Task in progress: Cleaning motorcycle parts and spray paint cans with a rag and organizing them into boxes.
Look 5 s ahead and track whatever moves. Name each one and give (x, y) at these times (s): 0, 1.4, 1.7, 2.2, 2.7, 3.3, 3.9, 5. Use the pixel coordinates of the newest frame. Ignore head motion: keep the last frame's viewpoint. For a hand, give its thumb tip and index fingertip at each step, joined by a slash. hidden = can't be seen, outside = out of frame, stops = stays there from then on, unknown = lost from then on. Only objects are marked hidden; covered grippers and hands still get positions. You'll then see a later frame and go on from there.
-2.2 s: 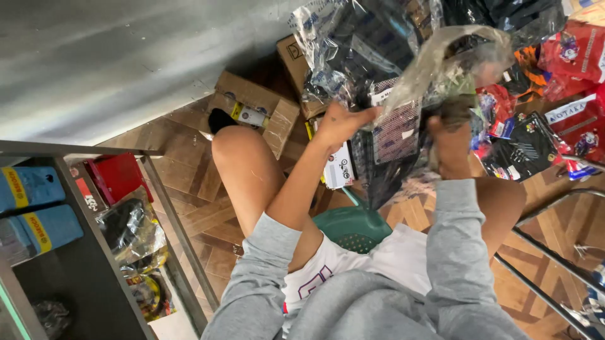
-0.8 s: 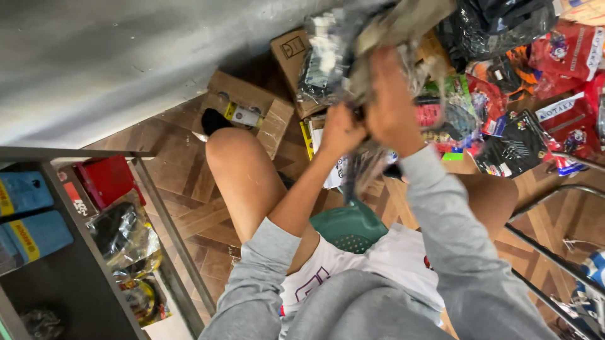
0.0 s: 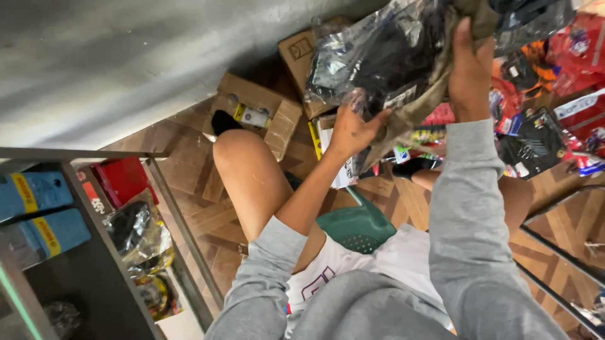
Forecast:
olive-brown rag: (437, 80) (447, 112) (377, 113) (378, 117) (388, 157) (380, 118) (372, 182) (452, 127)
red and black air filter in plastic bag: (397, 61) (326, 71) (328, 62) (338, 68) (336, 70) (344, 59) (356, 93) (364, 86)
left hand: (385, 111)/(379, 101) (313, 83)/(320, 79) (308, 82)/(327, 74) (321, 83)/(336, 82) (310, 79)/(333, 73) (335, 83)/(340, 88) (364, 92)/(357, 72) (351, 94)/(339, 86)
right hand: (465, 28)/(461, 14) (510, 103)/(506, 80) (362, 139)/(373, 115) (368, 125)/(370, 111) (388, 149)/(393, 143) (369, 128)/(381, 103) (371, 134)/(377, 137) (508, 109)/(499, 91)

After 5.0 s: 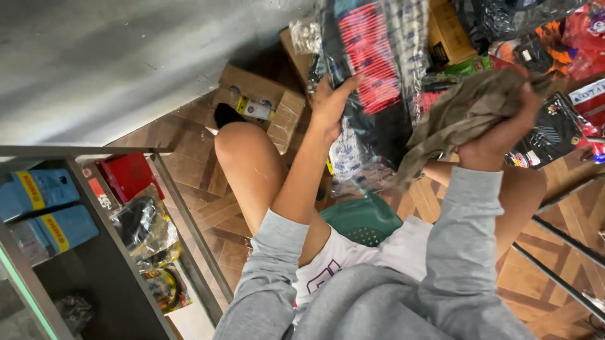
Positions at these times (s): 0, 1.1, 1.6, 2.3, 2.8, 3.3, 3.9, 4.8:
olive-brown rag: (465, 113) (404, 24) (433, 21) (465, 18) (386, 96) (410, 46) (383, 116) (468, 118)
red and black air filter in plastic bag: (371, 71) (404, 82) (423, 99) (427, 92) (353, 43) (382, 48) (342, 44) (340, 39)
left hand: (357, 79)/(345, 72) (391, 111)/(386, 73) (406, 124)/(404, 92) (412, 120)/(405, 92) (353, 77)/(340, 56) (363, 85)/(367, 71) (314, 74)/(323, 70) (328, 63)/(327, 52)
right hand: (527, 92)/(518, 72) (380, 101)/(390, 63) unknown

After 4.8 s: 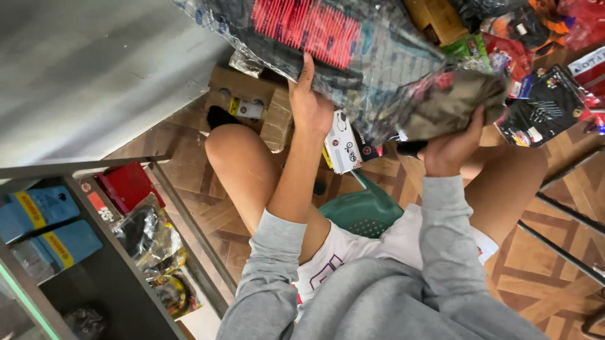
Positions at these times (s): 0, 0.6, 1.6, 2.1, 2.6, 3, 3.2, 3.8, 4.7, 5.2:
olive-brown rag: (456, 102) (378, 57) (387, 102) (410, 98) (405, 97) (400, 97) (424, 69) (379, 107) hidden hidden
red and black air filter in plastic bag: (317, 36) (359, 41) (329, 46) (371, 59) (416, 90) (375, 67) (386, 77) (358, 61) (339, 64) (396, 80)
left hand: (307, 62)/(306, 50) (342, 82)/(346, 74) (308, 66)/(307, 55) (352, 72)/(345, 63) (386, 100)/(388, 91) (347, 75)/(350, 68) (363, 83)/(363, 78) (338, 74)/(340, 66) (311, 65)/(302, 52) (359, 105)/(346, 99)
right hand: (477, 112)/(469, 96) (373, 87)/(375, 48) (384, 138)/(383, 100) (419, 96)/(430, 79) unknown

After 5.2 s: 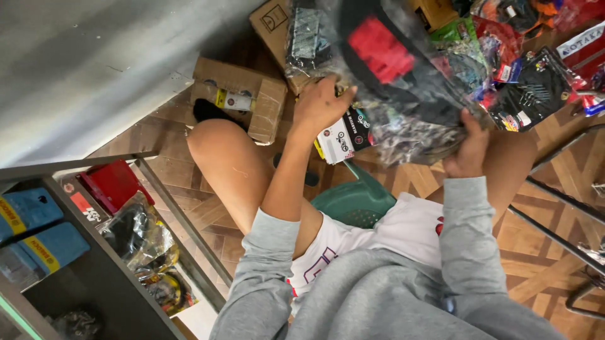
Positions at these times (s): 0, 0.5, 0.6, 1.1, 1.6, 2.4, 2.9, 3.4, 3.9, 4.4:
olive-brown rag: hidden (558, 123) (526, 113) (412, 75) (379, 94) (386, 74) (399, 62) stops
red and black air filter in plastic bag: (392, 64) (503, 81) (510, 77) (469, 54) (438, 52) (448, 56) stops
left hand: (354, 92)/(340, 86) (359, 107)/(354, 93) (360, 107)/(355, 91) (361, 111)/(355, 92) (359, 114)/(354, 98) (318, 83)/(310, 90) (327, 66)/(306, 45) (334, 73)/(303, 44) (320, 64)/(292, 34) (302, 69)/(294, 33)
right hand: (471, 109)/(467, 106) (537, 114)/(561, 108) (517, 100)/(561, 97) (397, 80)/(419, 68) (375, 102)/(376, 93) (390, 80)/(386, 74) (401, 67)/(396, 58) (403, 67)/(397, 58) (407, 60)/(401, 52) (404, 61)/(397, 52)

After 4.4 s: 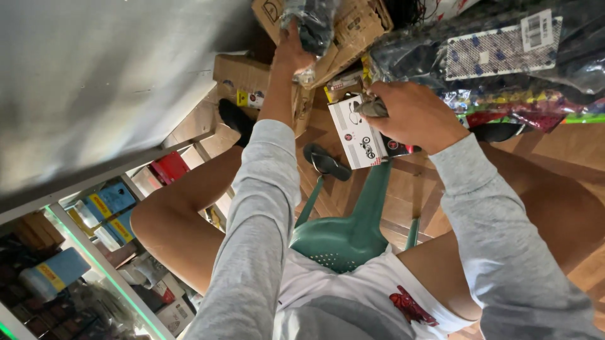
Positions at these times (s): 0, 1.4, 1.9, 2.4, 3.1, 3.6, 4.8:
olive-brown rag: (372, 108) (373, 111) (314, 143) (261, 162) (175, 192) (143, 238) (197, 131)
green and black air filter in plastic bag: (312, 21) (289, 62) (291, 148) (291, 230) (272, 180) (251, 190) (265, 205)
left hand: (307, 61)/(293, 14) (262, 41)/(263, 32) (254, 149)/(261, 127) (251, 205)/(254, 196) (251, 202)/(255, 177) (246, 226)/(247, 193) (249, 211)/(253, 182)
right hand: (370, 117)/(373, 92) (372, 121)/(378, 99) (312, 160)/(331, 138) unknown

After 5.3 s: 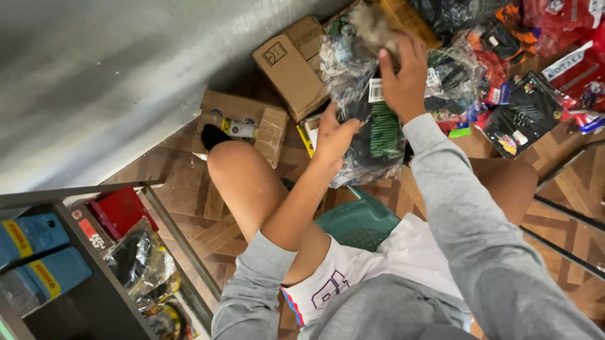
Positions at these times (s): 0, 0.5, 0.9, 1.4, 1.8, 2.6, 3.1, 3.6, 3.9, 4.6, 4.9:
olive-brown rag: (374, 28) (349, 107) (352, 47) (370, 13) (360, 73) (386, 28) (327, 93) (337, 104) (324, 123) (343, 112) (365, 111)
green and black air filter in plastic bag: (369, 115) (345, 80) (347, 91) (358, 95) (332, 71) (356, 98) (342, 73) (354, 73) (330, 69) (321, 62) (317, 60)
left hand: (354, 123)/(353, 102) (338, 116)/(333, 99) (339, 121)/(331, 96) (342, 122)/(341, 98) (326, 115)/(319, 92) (348, 133)/(347, 108) (327, 112)/(319, 100) (328, 87)/(315, 89) (309, 88)/(293, 95) (309, 105)/(302, 99) (309, 105)/(300, 97)
right hand: (379, 57)/(385, 40) (354, 128)/(359, 106) (359, 79)/(349, 49) (374, 50)/(382, 14) (367, 102)/(366, 69) (380, 58)/(390, 23) (333, 124)/(329, 96) (326, 136)/(330, 103) (319, 152)/(321, 124) (355, 139)/(350, 129) (369, 127)/(370, 111)

